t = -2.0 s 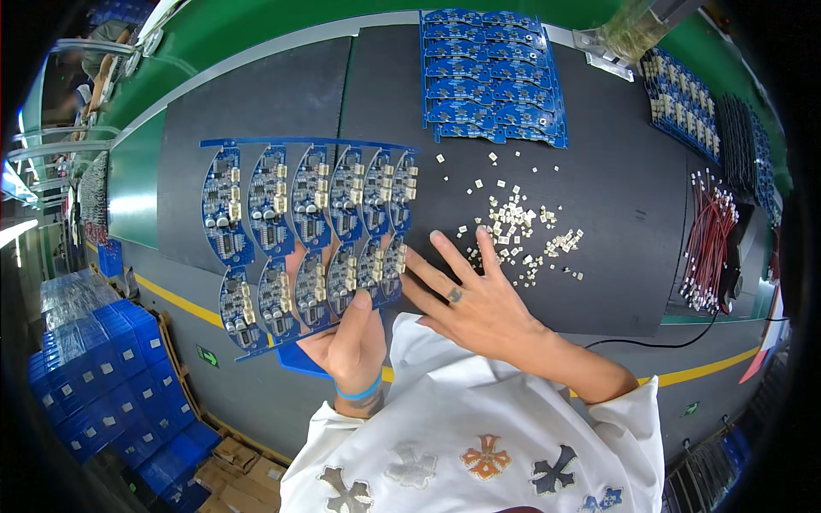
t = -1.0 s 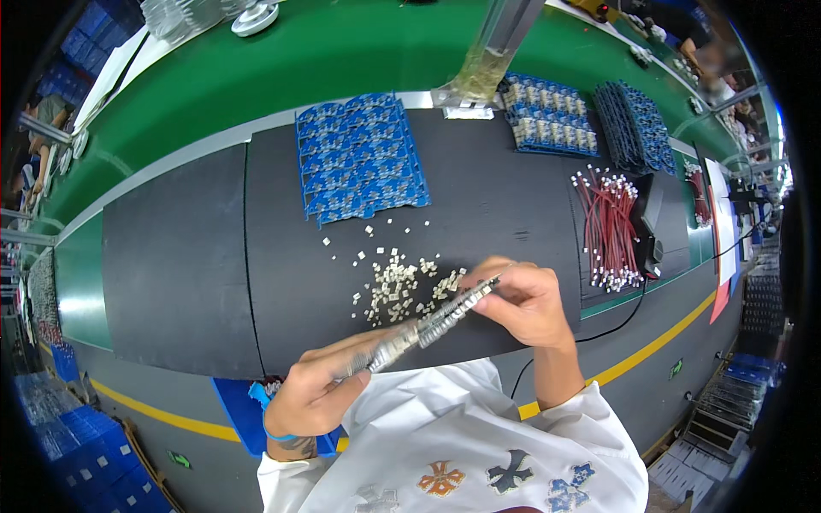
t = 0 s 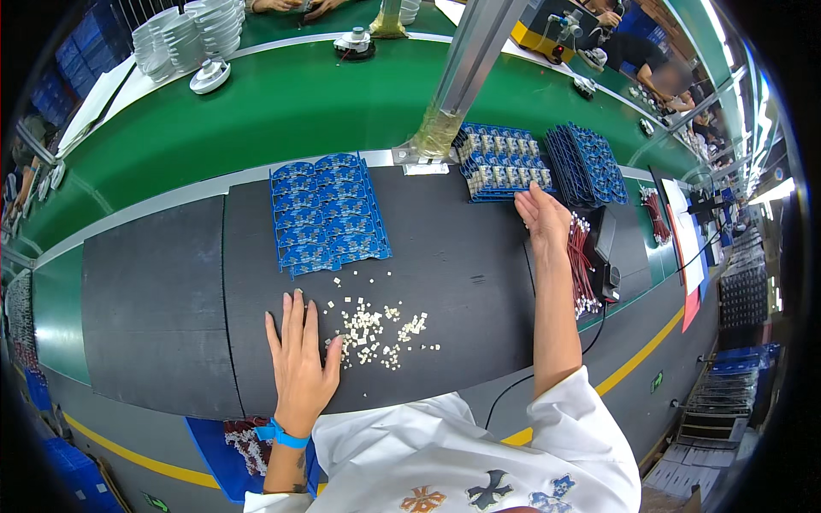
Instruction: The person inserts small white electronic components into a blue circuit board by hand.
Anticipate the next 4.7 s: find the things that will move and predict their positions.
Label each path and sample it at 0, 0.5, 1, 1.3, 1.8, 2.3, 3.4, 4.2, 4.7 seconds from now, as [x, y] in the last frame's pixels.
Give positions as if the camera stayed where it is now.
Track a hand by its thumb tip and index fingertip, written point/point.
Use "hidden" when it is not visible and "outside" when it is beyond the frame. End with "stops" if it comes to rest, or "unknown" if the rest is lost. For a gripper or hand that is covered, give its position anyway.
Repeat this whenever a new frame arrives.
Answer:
blue circuit board panel: [327, 212] [327, 212] [327, 212] [318, 201] [236, 347] [306, 353] [308, 343] [317, 338] [320, 338]
right hand: [535, 184]/[532, 192] [401, 291]/[399, 272] [369, 239]/[384, 213] [359, 219]/[365, 197] [341, 377]/[315, 367] [354, 355]/[359, 357] [355, 344]/[358, 337] [328, 368]/[326, 363] [331, 377]/[324, 368]

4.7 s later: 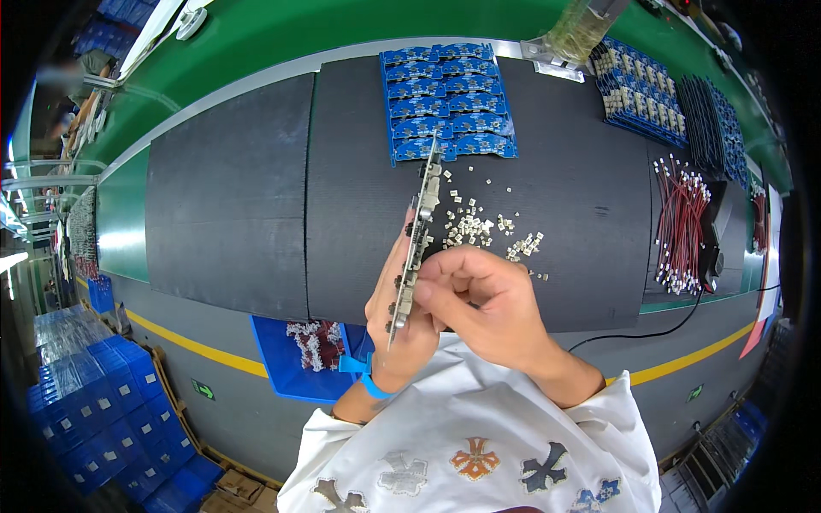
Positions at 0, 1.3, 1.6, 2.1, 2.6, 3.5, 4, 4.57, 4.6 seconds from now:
blue circuit board panel: [416, 239] [339, 248] [317, 262] [348, 260] [294, 276] [369, 291] [402, 290] [381, 280] [380, 280]
left hand: [417, 288]/[403, 254] [363, 281]/[327, 253] [335, 296]/[313, 266] [361, 302]/[328, 258] [335, 313]/[279, 281] [395, 307]/[347, 292] [414, 297]/[403, 293] [399, 299]/[368, 285] [399, 299]/[370, 286]
right hand: [426, 291]/[420, 279] [482, 272]/[482, 262] [476, 345]/[498, 298] [473, 428]/[486, 389] [449, 283]/[457, 263] [443, 250]/[448, 250] [450, 249]/[450, 252] [475, 235]/[481, 244] [475, 235]/[478, 245]

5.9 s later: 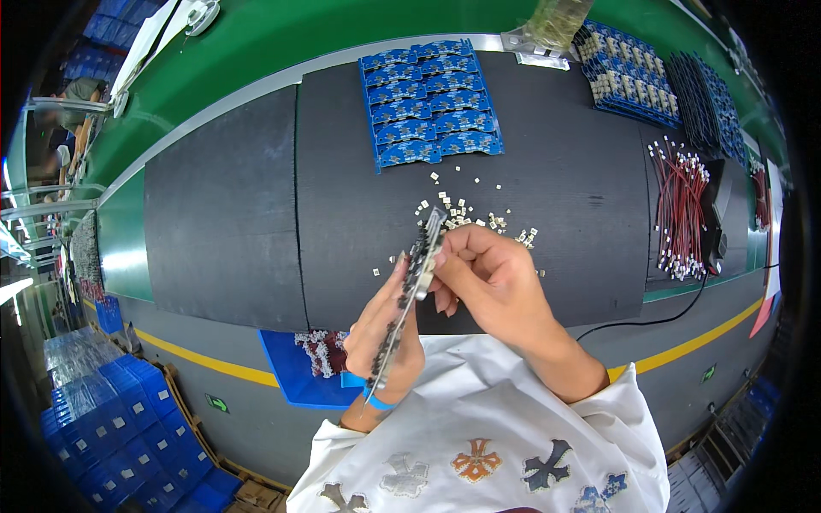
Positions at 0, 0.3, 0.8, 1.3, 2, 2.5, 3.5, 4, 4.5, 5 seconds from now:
blue circuit board panel: [409, 295] [368, 281] [405, 289] [411, 291] [353, 277] [365, 293] [386, 302] [381, 301] [388, 303] [387, 301]
left hand: [409, 301]/[400, 295] [385, 295]/[365, 294] [398, 294]/[386, 281] [410, 298]/[402, 284] [356, 307]/[324, 284] [377, 322]/[337, 305] [393, 319]/[377, 307] [385, 317]/[364, 311] [398, 316]/[378, 305] [398, 315]/[379, 304]
right hand: [434, 257]/[428, 263] [448, 254]/[441, 260] [430, 261]/[423, 268] [445, 277]/[437, 268] [458, 255]/[459, 238] [443, 246]/[450, 235] [435, 247]/[442, 226] [435, 244]/[442, 225] [429, 249]/[436, 223] [428, 243]/[432, 216]

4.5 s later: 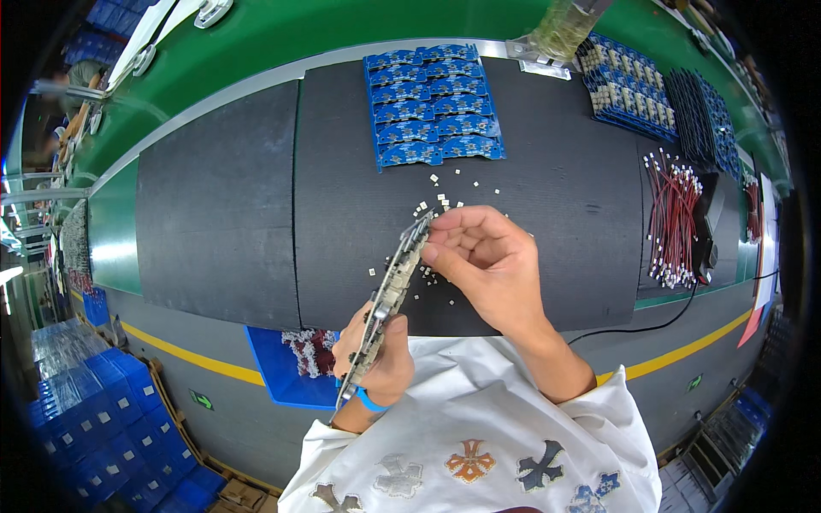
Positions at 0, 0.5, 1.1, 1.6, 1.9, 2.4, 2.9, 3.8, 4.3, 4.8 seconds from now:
blue circuit board panel: [385, 303] [384, 302] [385, 301] [395, 298] [393, 298] [403, 287] [406, 289] [351, 260] [389, 275] [382, 281]
left hand: [396, 316]/[376, 305] [395, 316]/[376, 304] [393, 309]/[372, 296] [398, 304]/[382, 292] [400, 303]/[384, 296] [399, 298]/[385, 282] [397, 295]/[388, 282] [391, 324]/[324, 262] [413, 324]/[380, 292] [403, 315]/[376, 286]
right hand: [430, 250]/[437, 224] [429, 244]/[433, 217] [430, 253]/[434, 221] [428, 261]/[433, 222] [433, 262]/[438, 223] [440, 262]/[444, 216] [446, 251]/[446, 209] [446, 286]/[452, 275] [439, 286]/[446, 269] [436, 278]/[443, 256]

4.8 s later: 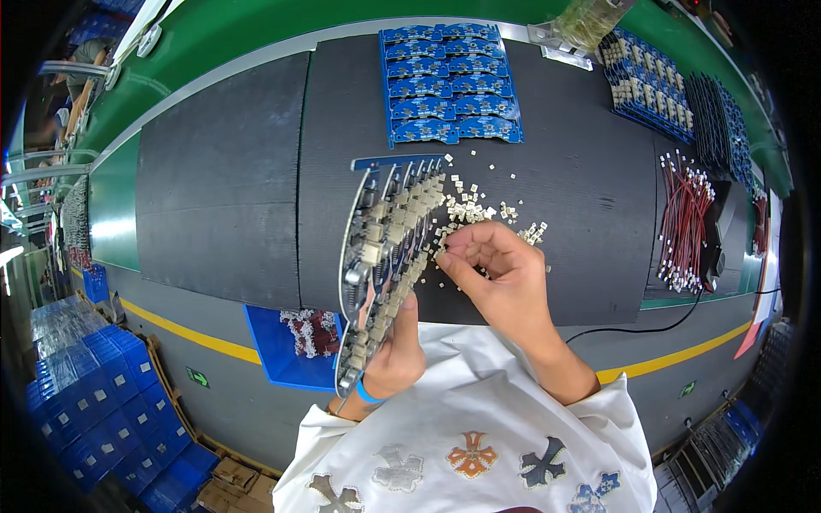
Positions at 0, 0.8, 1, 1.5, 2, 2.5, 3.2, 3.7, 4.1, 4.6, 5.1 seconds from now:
blue circuit board panel: [387, 263] [392, 255] [394, 255] [401, 255] [390, 253] [392, 250] [398, 246] [406, 238] [411, 234] [217, 281] [227, 269]
left hand: [408, 299]/[381, 268] [412, 289]/[393, 265] [409, 284]/[398, 259] [401, 285]/[388, 258] [402, 280]/[388, 251] [400, 279]/[387, 247] [398, 276]/[387, 239] [409, 274]/[391, 240] [405, 282]/[389, 236] [285, 315]/[224, 282] [297, 309]/[229, 268]
right hand: [444, 262]/[452, 240] [431, 262]/[437, 239] [419, 269]/[422, 242] [419, 274]/[420, 249] [415, 272]/[419, 243] [408, 267]/[409, 238] [412, 269]/[412, 238] [421, 288]/[418, 247] [429, 279]/[426, 238] [393, 229]/[384, 202] [413, 272]/[400, 229]

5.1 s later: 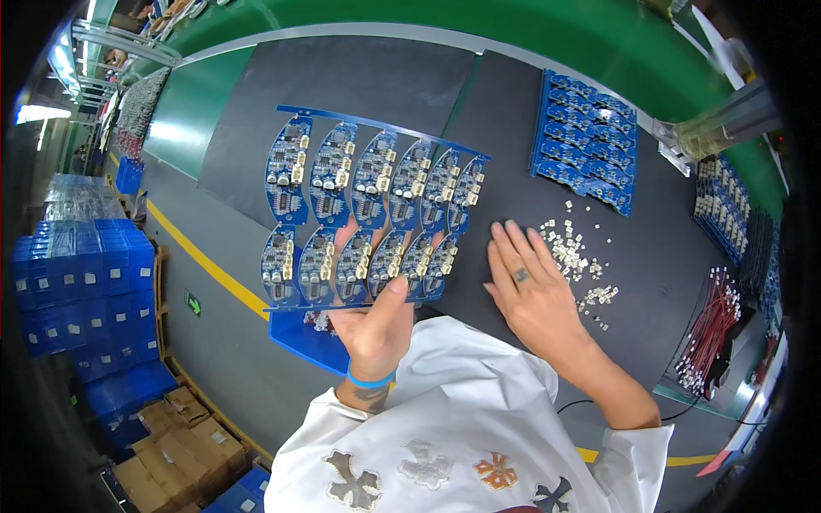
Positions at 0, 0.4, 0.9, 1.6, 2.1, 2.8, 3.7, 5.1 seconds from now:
blue circuit board panel: [369, 218] [556, 283] [568, 289] [724, 197] stops
blue circuit board panel: [586, 139] [586, 139] [586, 139] [586, 139] [586, 139] [583, 124] [526, 265] [502, 260]
left hand: [403, 285]/[344, 218] [529, 324]/[557, 276] [535, 329]/[563, 289] [528, 274]/[536, 233] [538, 273]/[538, 222] [557, 261]/[556, 201] [530, 319]/[518, 284] [494, 294]/[496, 260]
right hand: [494, 289]/[500, 246] [610, 280]/[563, 234] [631, 325]/[629, 310] [728, 234]/[728, 237] [690, 222]/[683, 224] [624, 173]/[618, 168] [560, 291]/[563, 291] [516, 290]/[516, 289]

